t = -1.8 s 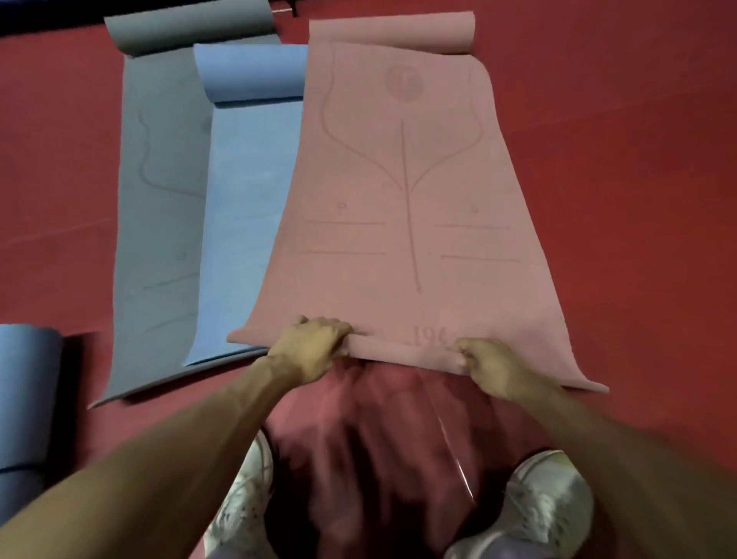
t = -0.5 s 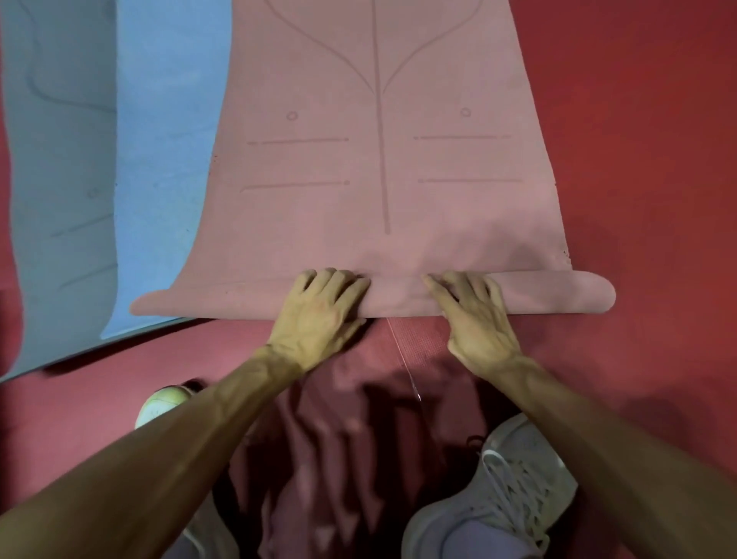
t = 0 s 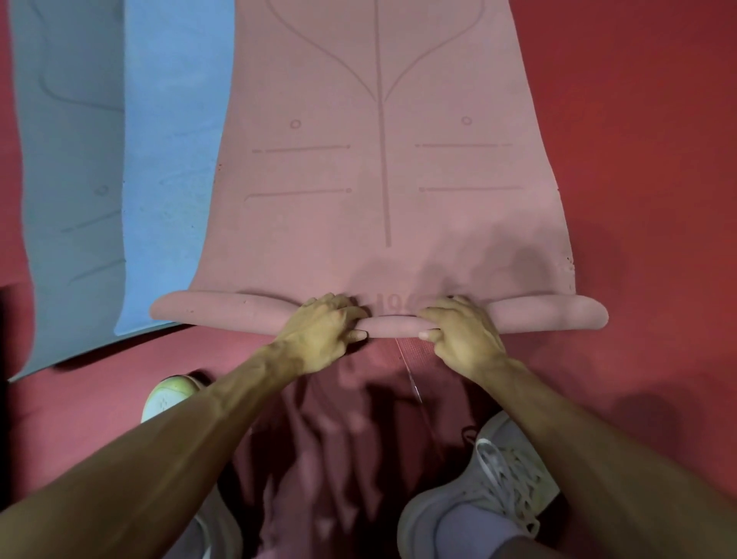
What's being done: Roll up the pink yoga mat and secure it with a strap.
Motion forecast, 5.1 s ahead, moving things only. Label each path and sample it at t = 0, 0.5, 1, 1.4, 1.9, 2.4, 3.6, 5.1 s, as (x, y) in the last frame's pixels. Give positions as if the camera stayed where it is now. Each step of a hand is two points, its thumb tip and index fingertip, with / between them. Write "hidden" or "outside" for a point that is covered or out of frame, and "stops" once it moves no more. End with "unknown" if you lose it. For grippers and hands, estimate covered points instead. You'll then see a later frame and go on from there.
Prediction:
pink yoga mat: (383, 167) (378, 198) (374, 211) (373, 213) (373, 220) (373, 215) (372, 190) (370, 167)
left hand: (368, 328)/(369, 312) (342, 363)/(351, 353) (333, 361)/(346, 357) (342, 349)/(339, 340) (333, 365)/(336, 361) (321, 391)/(328, 369) (338, 323)/(339, 315) (329, 291)/(342, 277)
right hand: (424, 330)/(416, 314) (404, 358)/(399, 339) (398, 375)/(412, 359) (399, 364)/(417, 350) (410, 364)/(408, 360) (416, 386)/(411, 355) (418, 336)/(410, 322) (409, 314)/(401, 287)

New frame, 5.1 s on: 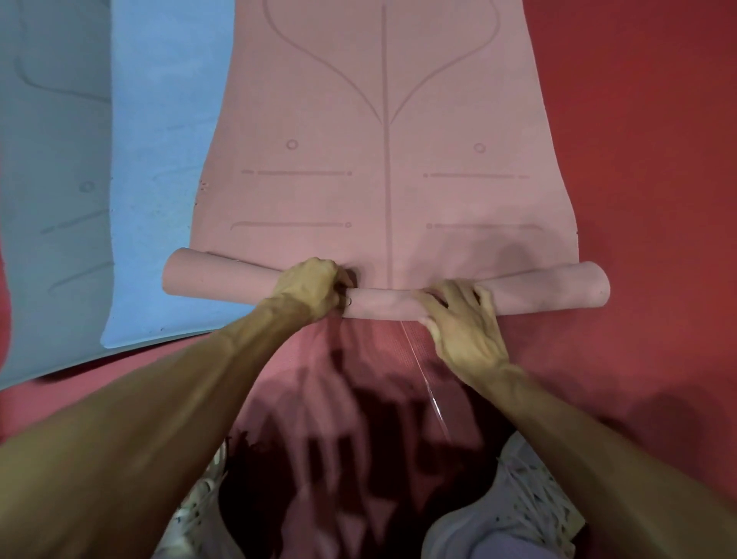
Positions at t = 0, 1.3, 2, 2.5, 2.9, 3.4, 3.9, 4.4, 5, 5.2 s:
pink yoga mat: (386, 164) (384, 159) (383, 173) (382, 174) (382, 168) (382, 161) (383, 159) (383, 151) (384, 138) (384, 130)
left hand: (341, 296)/(353, 282) (343, 343)/(327, 310) (342, 325)/(336, 310) (347, 312)/(339, 305) (360, 330)/(349, 302) (349, 292)/(360, 285) (354, 277)/(353, 268) (357, 283)/(348, 260) (344, 263)/(358, 256) (349, 249)/(349, 237)
right hand: (427, 322)/(418, 292) (411, 339)/(406, 320) (415, 348)/(400, 326) (416, 355)/(399, 317) (406, 316)/(391, 289) (425, 316)/(401, 292) (407, 321)/(397, 285) (400, 283)/(400, 256) (400, 310)/(404, 259) (389, 281)/(407, 249)

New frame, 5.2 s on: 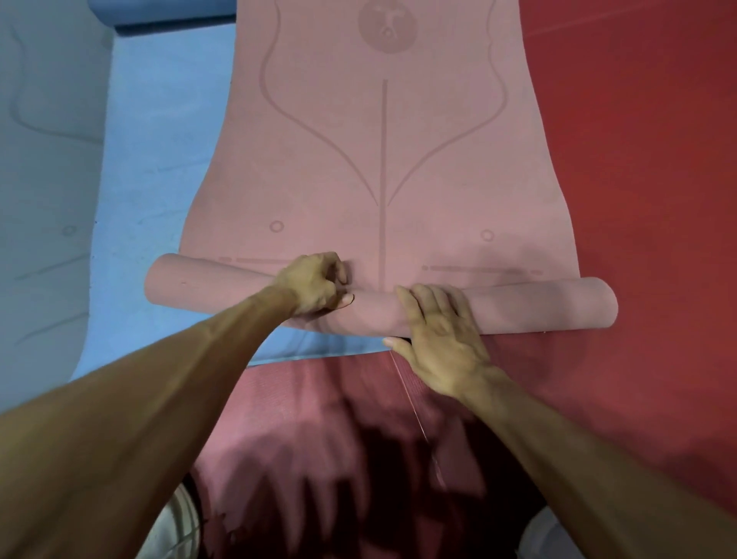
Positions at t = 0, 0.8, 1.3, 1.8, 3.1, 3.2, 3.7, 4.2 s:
pink yoga mat: (381, 175) (382, 174) (381, 165) (384, 144) (382, 242) (380, 243) (380, 235) (383, 226)
left hand: (344, 299)/(344, 286) (355, 296)/(346, 268) (352, 261)/(348, 249) (362, 269)/(339, 250) (339, 413)/(316, 388) (340, 408)/(312, 391) (346, 368)/(320, 354) (332, 335)/(323, 341)
right hand: (388, 337)/(408, 298) (381, 290)/(391, 268) (395, 313)/(417, 257) (389, 289)/(413, 245) (377, 468)/(387, 392) (377, 462)/(387, 395) (373, 445)/(386, 377) (362, 414)/(380, 336)

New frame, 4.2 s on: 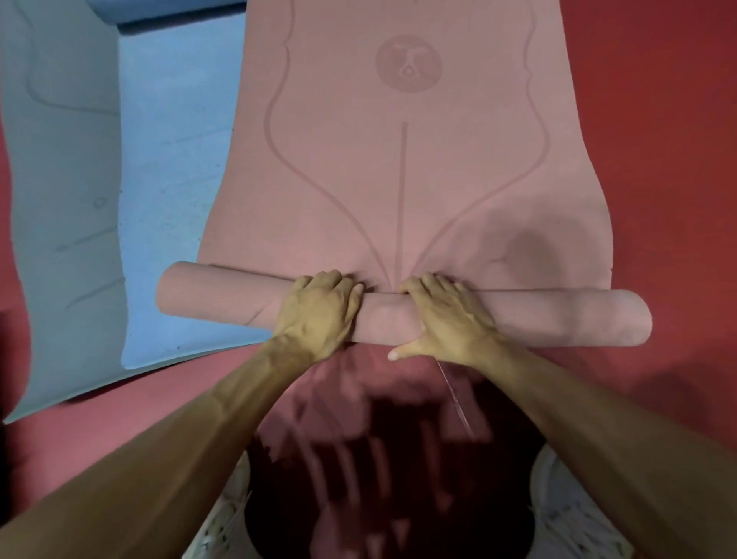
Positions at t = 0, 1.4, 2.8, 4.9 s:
pink yoga mat: (402, 182) (404, 142) (424, 187) (440, 176)
left hand: (358, 287)/(348, 295) (377, 236)/(365, 233) (382, 347)/(377, 300) (382, 328)/(370, 296)
right hand: (387, 358)/(401, 289) (396, 313)/(419, 238) (414, 394)/(420, 325) (416, 371)/(420, 312)

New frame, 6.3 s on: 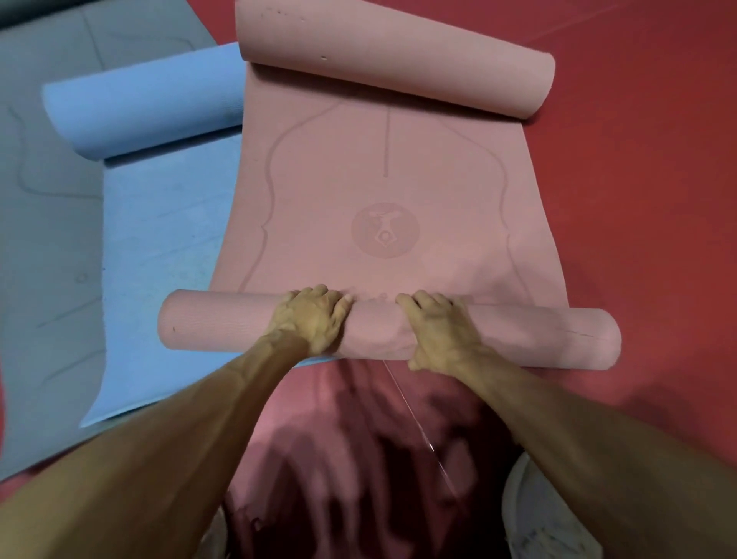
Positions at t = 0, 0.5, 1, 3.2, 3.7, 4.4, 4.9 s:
pink yoga mat: (388, 198) (388, 218) (388, 239) (394, 257) (393, 242) (396, 230) (401, 256)

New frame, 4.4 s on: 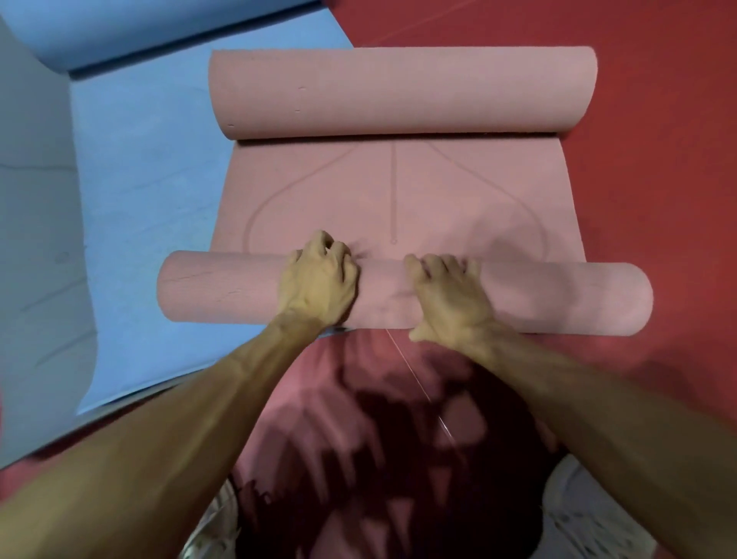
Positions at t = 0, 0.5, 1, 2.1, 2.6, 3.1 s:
pink yoga mat: (400, 194) (407, 222) (414, 250) (417, 225) (429, 289) (432, 296)
left hand: (345, 253)/(338, 260) (349, 342)/(345, 304) (357, 343)/(362, 301) (377, 269)/(360, 250) (378, 338)/(362, 311) (403, 353)/(385, 313)

